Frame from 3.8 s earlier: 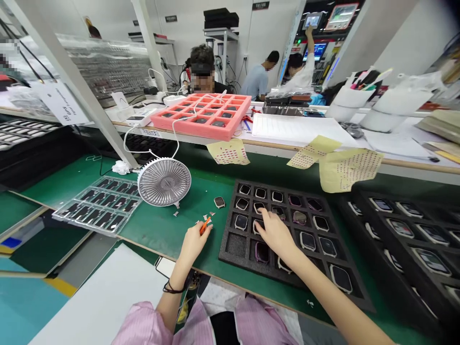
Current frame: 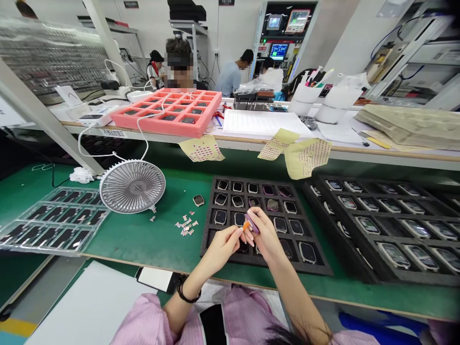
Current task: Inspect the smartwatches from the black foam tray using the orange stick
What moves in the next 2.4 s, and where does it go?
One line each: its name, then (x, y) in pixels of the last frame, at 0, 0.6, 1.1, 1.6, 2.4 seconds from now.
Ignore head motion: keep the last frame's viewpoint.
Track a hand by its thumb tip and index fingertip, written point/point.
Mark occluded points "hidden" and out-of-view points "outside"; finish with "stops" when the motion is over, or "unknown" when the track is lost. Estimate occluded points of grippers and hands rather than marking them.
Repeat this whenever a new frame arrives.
orange stick: (245, 226) (243, 229) (243, 230) (245, 229) (189, 224)
left hand: (243, 228)/(244, 244) (241, 231)/(242, 247) (241, 232)/(243, 247) (242, 228)/(241, 246) (195, 224)/(193, 234)
right hand: (249, 212)/(250, 214) (245, 214)/(246, 220) (244, 214)/(244, 218) (245, 216)/(246, 222) (269, 215)/(266, 211)

